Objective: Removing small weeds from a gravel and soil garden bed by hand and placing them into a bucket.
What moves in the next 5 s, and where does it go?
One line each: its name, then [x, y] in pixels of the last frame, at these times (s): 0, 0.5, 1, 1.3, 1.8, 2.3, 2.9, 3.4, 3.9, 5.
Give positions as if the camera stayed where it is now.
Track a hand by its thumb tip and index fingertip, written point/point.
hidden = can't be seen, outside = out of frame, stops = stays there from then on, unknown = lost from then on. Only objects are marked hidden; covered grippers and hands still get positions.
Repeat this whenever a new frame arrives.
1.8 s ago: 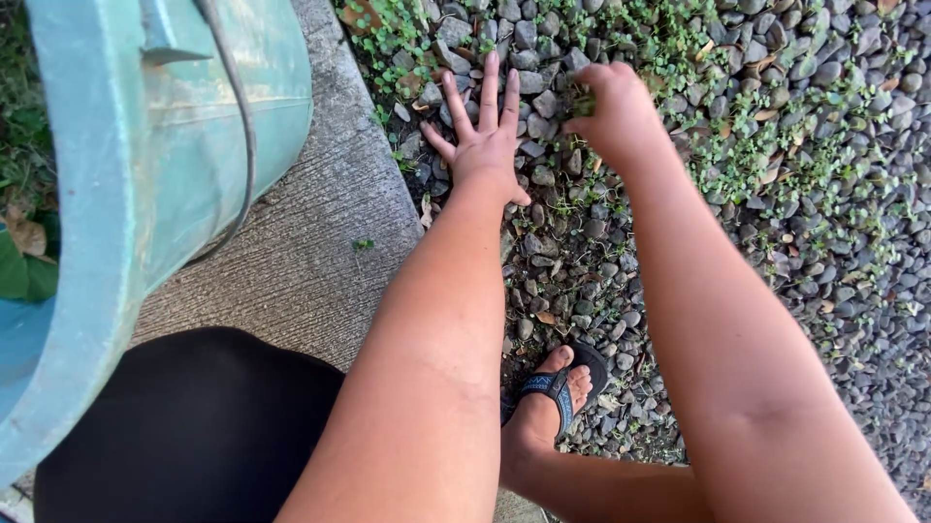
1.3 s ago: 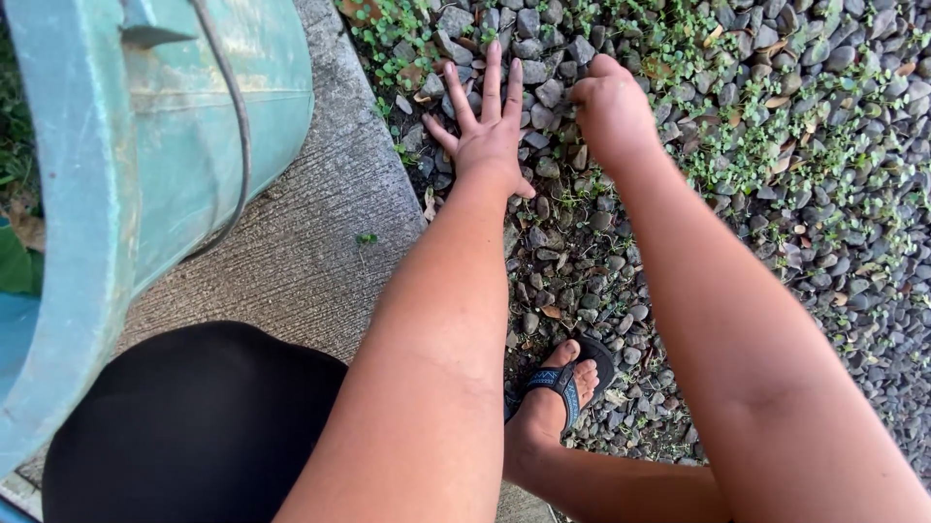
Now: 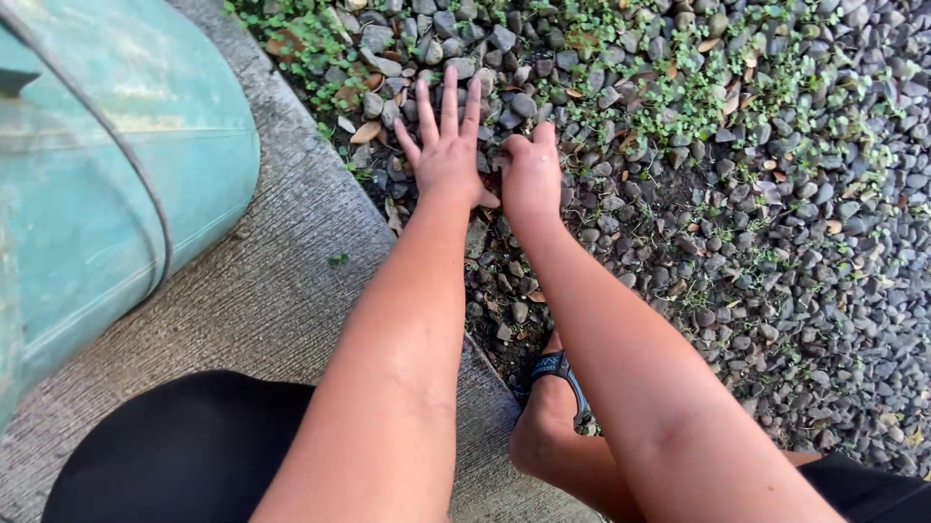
handful of small green weeds: hidden hidden hidden [540, 116] [536, 102] [554, 77] [579, 58] [560, 30] [483, 46] outside
right hand: [511, 163]/[508, 142] [553, 114]/[548, 76] [549, 109]/[545, 104] [539, 108]/[545, 102] [539, 106]/[540, 97] [544, 94]/[546, 90] [596, 56]/[587, 49] [561, 31]/[569, 28] [495, 44]/[485, 35] outside

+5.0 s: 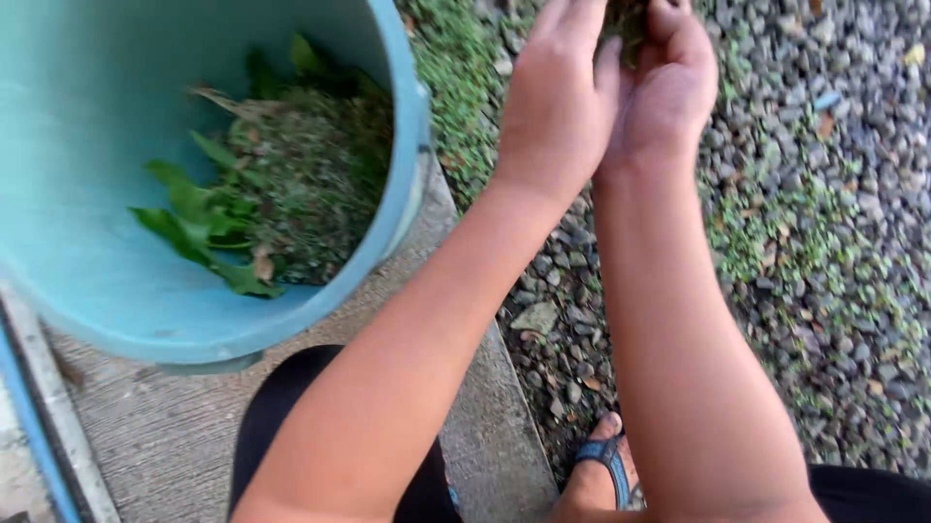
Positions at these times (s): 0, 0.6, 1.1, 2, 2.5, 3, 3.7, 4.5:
left hand: [614, 53]/outside [371, 250]/[351, 242] [386, 286]/[369, 263] [451, 307]/[401, 260] outside unknown
right hand: [660, 17]/outside [346, 158]/[331, 154] [327, 163]/[339, 162] [678, 474]/[658, 468] outside unknown

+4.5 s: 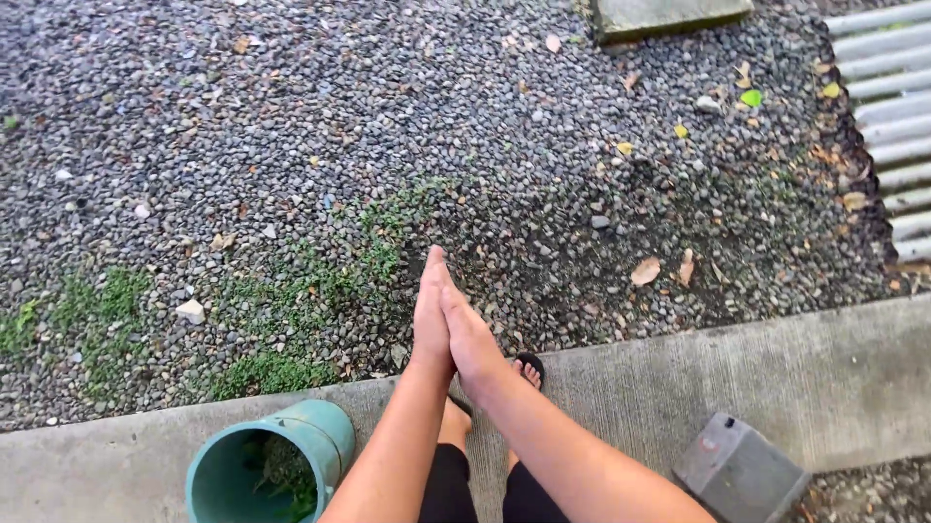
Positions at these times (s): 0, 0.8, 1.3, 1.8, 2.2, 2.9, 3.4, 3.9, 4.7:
handful of small green weeds: hidden hidden hidden hidden hidden hidden hidden [511, 150] [471, 164]
left hand: [434, 277]/[440, 253] [275, 265]/[287, 257] [294, 274]/[319, 261] [336, 248]/[350, 239] [425, 224]/[438, 216] [424, 190]/[437, 190] [452, 192]/[457, 198] [448, 218]/[445, 206] [449, 211]/[454, 189]
right hand: [451, 293]/[440, 273] [293, 314]/[296, 308] [311, 290]/[305, 303] [354, 236]/[351, 253] [434, 217]/[431, 226] [428, 178]/[428, 186] [464, 179]/[464, 177] [512, 152]/[509, 146] [472, 165]/[470, 165]

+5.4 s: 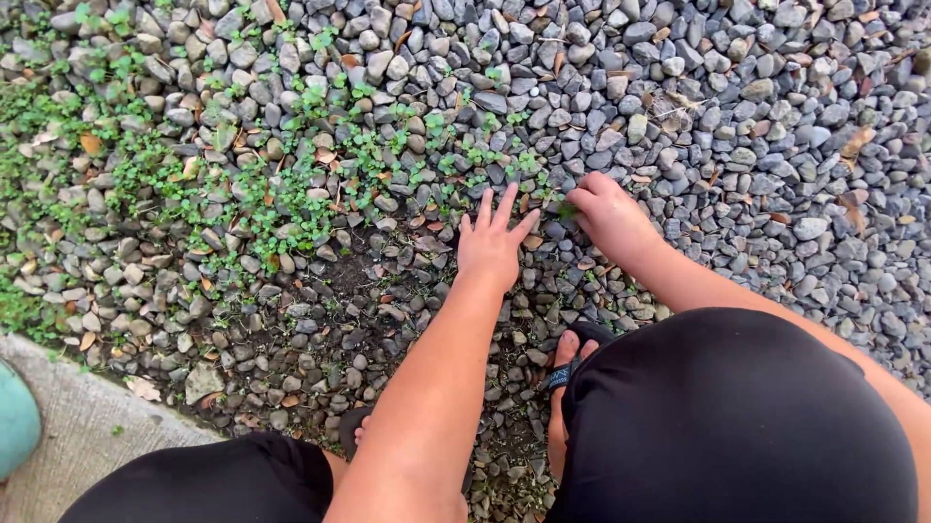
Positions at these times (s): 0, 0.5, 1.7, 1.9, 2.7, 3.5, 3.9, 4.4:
handful of small green weeds: [567, 209] [540, 209] [534, 211] [527, 180] [530, 197] [524, 201] [516, 169] [506, 130]
left hand: [492, 249]/[538, 211] [485, 237]/[511, 196] [489, 263]/[507, 201] [489, 261]/[509, 201] [488, 266]/[451, 180] stops
right hand: [581, 217]/[573, 207] [552, 220]/[540, 201] [535, 227]/[528, 206] [533, 208]/[519, 188] [535, 208]/[534, 193] [517, 209]/[517, 202] [515, 217]/[510, 210] [516, 134]/[504, 120]

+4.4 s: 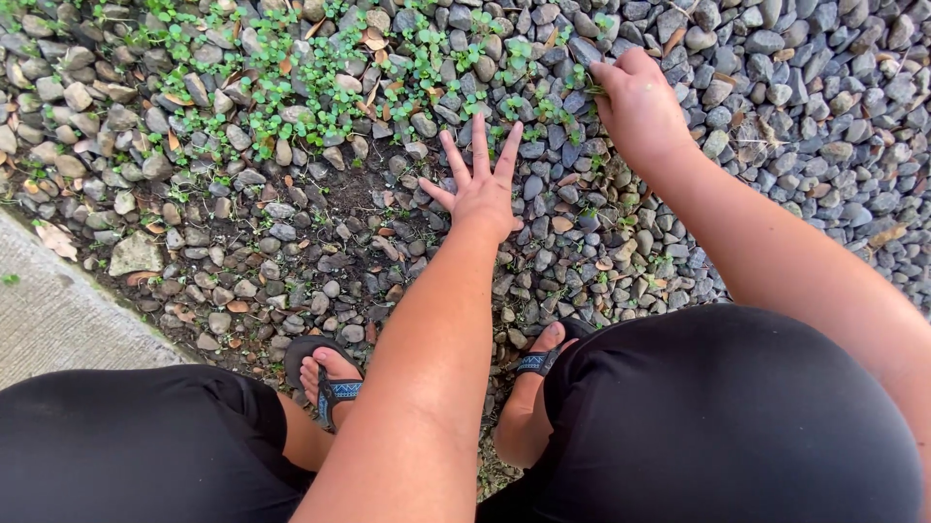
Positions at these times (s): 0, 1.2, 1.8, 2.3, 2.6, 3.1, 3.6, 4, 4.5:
handful of small green weeds: [594, 87] [606, 25] [574, 76] [555, 89] [551, 101] [526, 50] [572, 78] [558, 116] [572, 57]
left hand: [519, 230]/[521, 124] [514, 232]/[524, 128] [500, 222]/[530, 128] [490, 215]/[532, 126] [490, 212]/[532, 128] [490, 212]/[533, 122] [495, 214]/[532, 122] [506, 221]/[530, 121] [497, 215]/[530, 120]
right hand: [602, 96]/[597, 74] [610, 40]/[612, 23] [578, 100]/[580, 73] [551, 114]/[556, 88] [557, 120]/[549, 98] [525, 72]/[517, 30] [577, 77]/[566, 71] [575, 140]/[552, 105] [570, 73]/[564, 62]

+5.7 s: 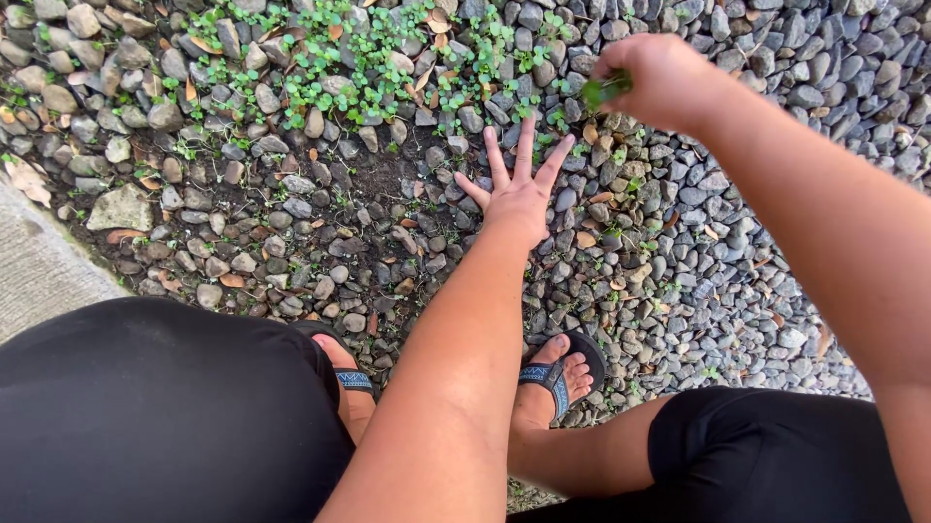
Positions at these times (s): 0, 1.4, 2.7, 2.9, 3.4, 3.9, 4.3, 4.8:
handful of small green weeds: [604, 90] [571, 145] [572, 119] [533, 133] [527, 147] [536, 99] [521, 100] hidden
left hand: [524, 226]/[574, 139] [521, 222]/[568, 142] [555, 225]/[523, 115] [524, 222]/[490, 115] [505, 236]/[480, 123] stops
right hand: [604, 113]/[600, 83] [569, 168]/[574, 133] [586, 128]/[569, 108] [561, 133]/[535, 112] [537, 156]/[521, 138] [544, 116]/[530, 102] [529, 112]/[523, 91] [543, 161]/[524, 147]

